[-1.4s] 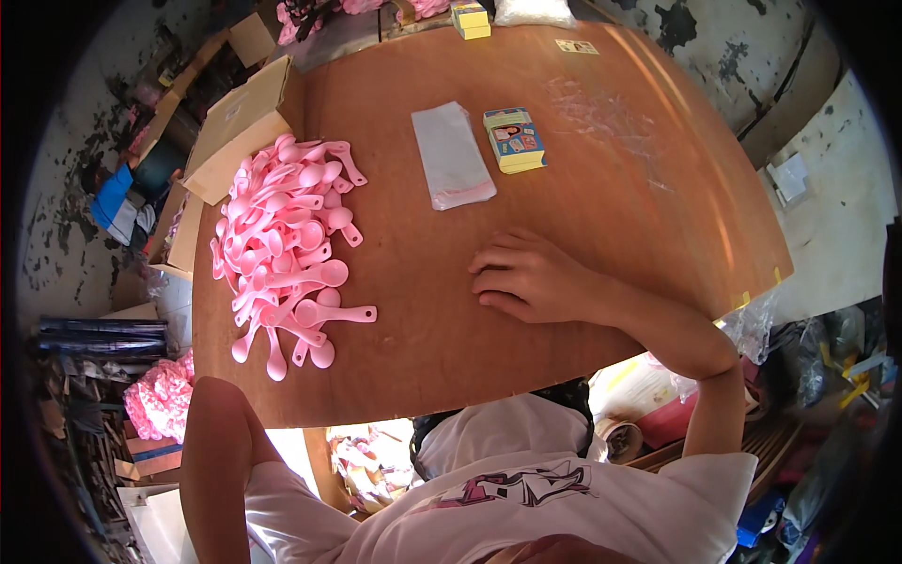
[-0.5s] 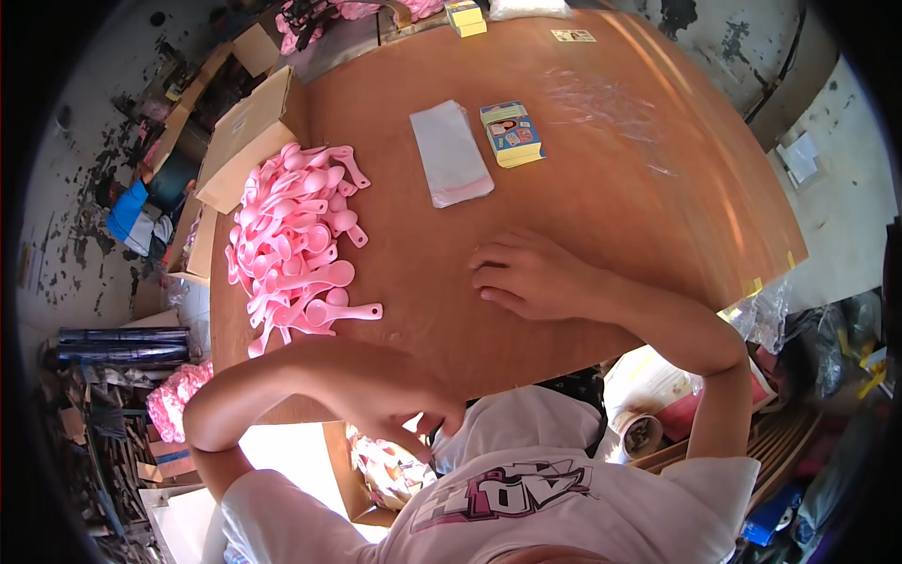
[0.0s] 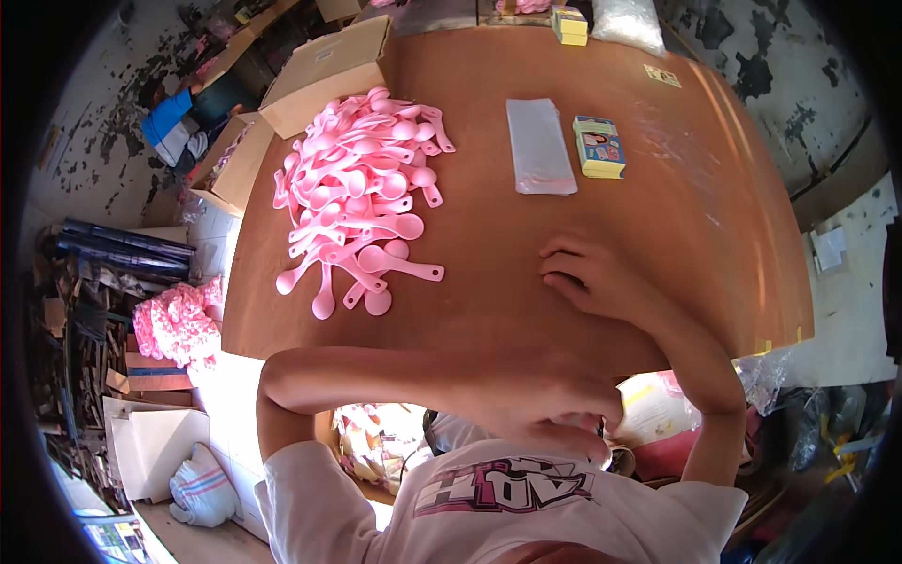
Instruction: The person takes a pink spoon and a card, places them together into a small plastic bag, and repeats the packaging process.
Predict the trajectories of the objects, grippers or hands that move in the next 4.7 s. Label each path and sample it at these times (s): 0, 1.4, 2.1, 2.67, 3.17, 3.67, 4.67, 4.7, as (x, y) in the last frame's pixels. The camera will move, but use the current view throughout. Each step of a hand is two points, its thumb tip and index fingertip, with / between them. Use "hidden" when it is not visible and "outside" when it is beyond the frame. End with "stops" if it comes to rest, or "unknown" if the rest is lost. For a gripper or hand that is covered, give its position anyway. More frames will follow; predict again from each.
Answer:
clear plastic bag: (538, 145) (538, 145) (519, 154) (527, 185) (526, 186) (539, 199) (512, 128) (509, 132)
printed card with yellow back: (599, 142) (599, 142) (599, 142) (594, 142) (606, 162) (576, 163) (506, 132) (502, 137)
left hand: (587, 451)/(596, 427) (527, 217)/(527, 199) (509, 191)/(528, 165) (526, 196)/(530, 194) (523, 191)/(524, 185) (539, 191)/(541, 183) (524, 118)/(526, 99) (523, 115)/(524, 97)
right hand: (550, 278)/(551, 272) (559, 227)/(554, 206) (561, 209)/(555, 185) (613, 165)/(610, 149) (642, 154)/(644, 149) (621, 151)/(625, 146) (548, 90)/(537, 77) (545, 98)/(533, 85)

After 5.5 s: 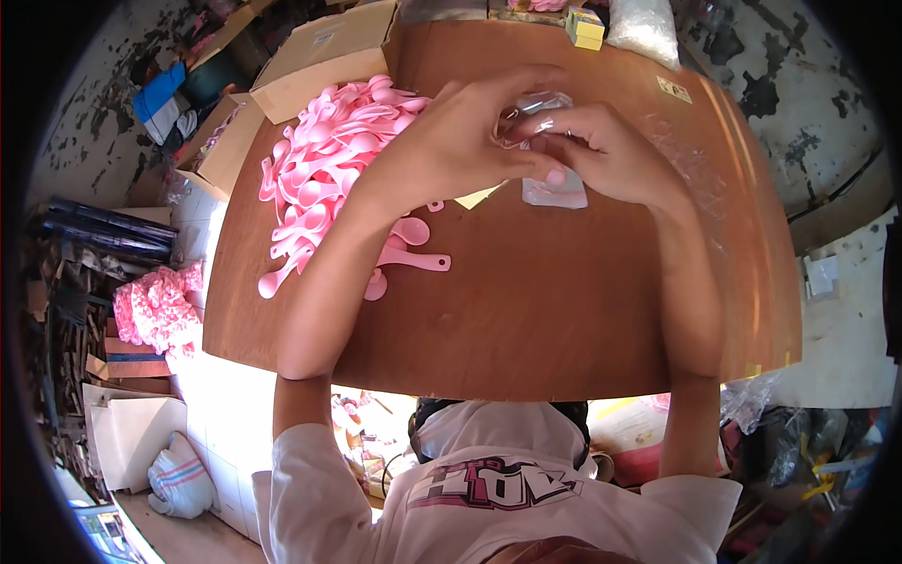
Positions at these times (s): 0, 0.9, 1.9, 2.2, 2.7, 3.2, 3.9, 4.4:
clear plastic bag: (510, 141) (412, 105) (529, 155) (525, 174) (541, 190) (557, 190) (551, 151) (579, 154)
printed card with yellow back: (479, 192) (391, 155) (498, 188) (502, 202) (497, 226) (512, 222) (524, 188) (562, 183)
pink plastic spoon: (407, 258) (406, 223) (574, 105) (563, 134) (564, 185) (580, 196) (570, 148) (597, 150)
left hand: (549, 138)/(558, 84) (436, 86)/(434, 38) (547, 130)/(557, 105) (554, 110)/(568, 105) (560, 150)/(563, 136) (562, 168)/(583, 136) (550, 89)/(567, 52) (579, 152)/(560, 55)
right hand: (534, 151)/(516, 144) (462, 202)/(465, 192) (613, 77)/(602, 57) (597, 99)/(595, 84) (585, 123)/(585, 106) (613, 124)/(608, 115) (706, 144)/(710, 134) (594, 84)/(590, 80)

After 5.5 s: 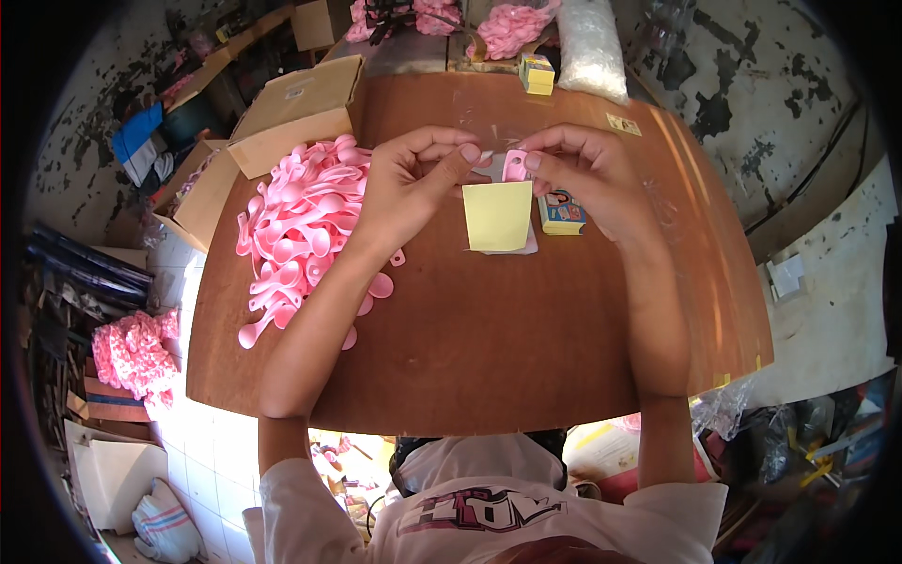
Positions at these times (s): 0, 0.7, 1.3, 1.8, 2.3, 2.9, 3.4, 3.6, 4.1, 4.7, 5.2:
clear plastic bag: (498, 197) (489, 213) (478, 204) (416, 283) hidden hidden hidden hidden hidden hidden hidden
printed card with yellow back: (498, 214) (489, 227) (477, 218) (410, 302) hidden hidden hidden hidden hidden hidden hidden
pink plastic spoon: (514, 171) (511, 167) (504, 162) (443, 240) hidden hidden hidden hidden hidden hidden hidden
clear plastic bag: (507, 234) (507, 234) (507, 234) (507, 234) (497, 203) (505, 213) (465, 173) (477, 188) (479, 207) (484, 222) (466, 203)
printed card with yellow back: (562, 206) (562, 206) (562, 206) (562, 206) (562, 206) (562, 206) (554, 201) (554, 184) (514, 178) (472, 243) (437, 245)
left hand: (475, 147)/(478, 137) (449, 154)/(468, 138) (453, 142)/(454, 125) (405, 303)/(433, 215) (364, 498)/(377, 456) (500, 209)/(511, 191) (476, 164)/(475, 160) (477, 174)/(477, 174) (499, 203)/(494, 199) (508, 190)/(510, 182) (475, 201)/(484, 157)
right hand: (527, 154)/(517, 147) (537, 159)/(517, 148) (512, 182)/(505, 153) (509, 198)/(499, 166) (519, 224)/(520, 221) (538, 215)/(537, 211) (581, 213)/(578, 201) (591, 176)/(587, 174) (558, 146)/(556, 142) (515, 206)/(507, 195) (489, 197)/(484, 184)

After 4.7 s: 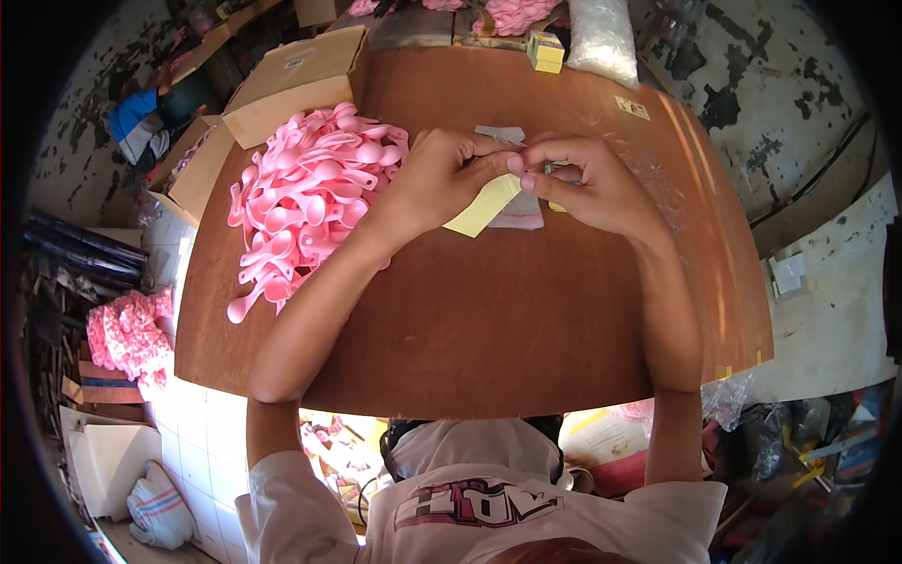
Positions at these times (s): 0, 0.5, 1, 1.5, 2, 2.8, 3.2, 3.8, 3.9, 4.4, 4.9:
clear plastic bag: (490, 192) (472, 171) (416, 123) (426, 133) (444, 152) (455, 156) (455, 169) (481, 184) (482, 189) (492, 201) (508, 207)
printed card with yellow back: (483, 204) (444, 205) (374, 171) (372, 188) (397, 204) (428, 199) (424, 203) (454, 217) (458, 215) (469, 234) (490, 249)
pink plastic spoon: (372, 251) (372, 251) (354, 253) (444, 262) (457, 281) (426, 298) (602, 97) (549, 107) (522, 118) (513, 176) (534, 209)
left hand: (517, 159)/(519, 152) (482, 169)/(492, 123) (416, 111)/(421, 67) (442, 123)/(439, 76) (456, 153)/(459, 105) (462, 161)/(467, 116) (461, 170)/(471, 126) (492, 196)/(507, 133) (496, 197)/(510, 135) (503, 202)/(521, 132) (507, 224)/(539, 147)
right hand: (525, 176)/(516, 164) (496, 165)/(492, 152) (387, 267)/(391, 253) (486, 266)/(487, 251) (465, 264)/(450, 260) (432, 299)/(430, 284) (597, 100)/(620, 58) (551, 108)/(578, 70) (533, 118)/(557, 81) (538, 138)/(548, 120) (564, 144)/(559, 136)

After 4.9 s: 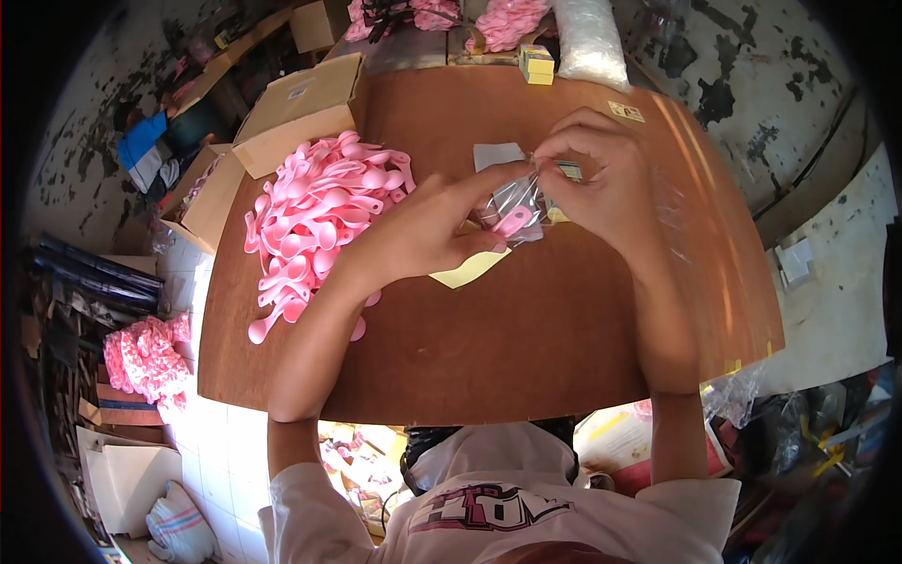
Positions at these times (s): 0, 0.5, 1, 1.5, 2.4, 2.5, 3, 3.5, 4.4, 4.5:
clear plastic bag: (499, 223) (495, 228) (497, 248) (490, 190) (513, 192) (514, 208) (501, 186) (499, 198) (499, 225) (500, 214)
printed card with yellow back: (471, 262) (467, 272) (458, 285) (470, 240) (514, 209) (511, 238) (499, 231) (498, 232) (498, 242) (497, 234)
pink plastic spoon: (510, 224) (509, 221) (511, 239) (497, 177) (522, 184) (520, 200) (501, 182) (505, 178) stops
left hand: (502, 238)/(525, 164) (507, 236)/(526, 151) (505, 254)/(537, 175) (500, 205)/(499, 117) (521, 219)/(515, 143) (521, 223)/(522, 171) (506, 199)/(509, 173) (482, 157)/(495, 140) (468, 170)/(486, 166) (490, 185)/(488, 161)
right hand: (547, 159)/(541, 152) (614, 138)/(605, 127) (556, 172)/(556, 162) (683, 128)/(667, 120) (524, 149)/(525, 140) (525, 147)/(526, 142) (521, 167)/(513, 158) (532, 163)/(522, 154) (540, 184)/(526, 170) (524, 193)/(519, 162)

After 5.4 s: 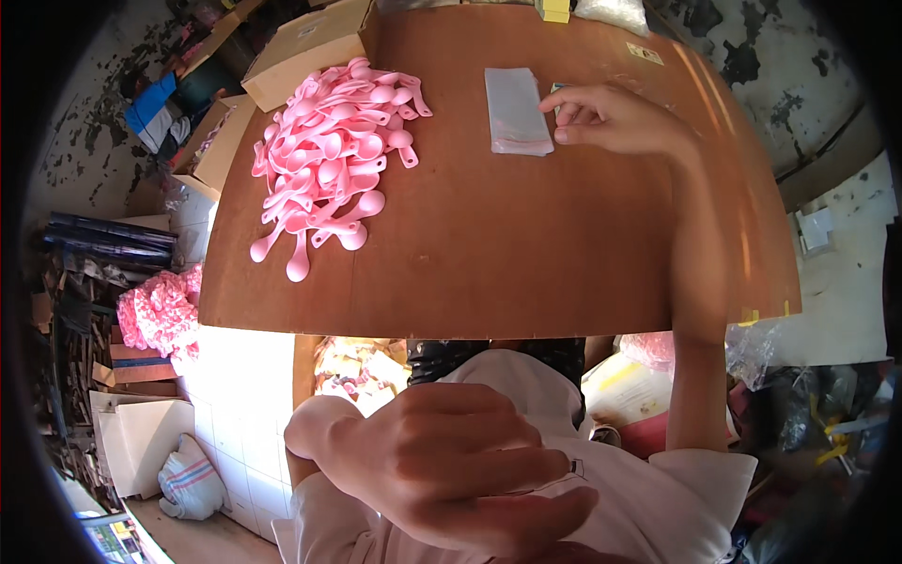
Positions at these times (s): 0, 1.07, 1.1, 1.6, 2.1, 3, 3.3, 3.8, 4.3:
left hand: (539, 488)/(571, 488) (546, 155)/(503, 171) (533, 138)/(500, 160) (411, 426)/(405, 438) (409, 427)/(410, 439) (408, 416)/(409, 427) (407, 421)/(408, 432) (410, 431)/(412, 442) (412, 440)/(413, 450)
right hand: (560, 128)/(544, 109) (529, 134)/(532, 134) (529, 133)/(532, 134) (527, 138)/(535, 139) (525, 141)/(531, 138) (527, 141)/(531, 140) (524, 143)/(529, 140) (530, 138)/(533, 135) (536, 129)/(539, 132)

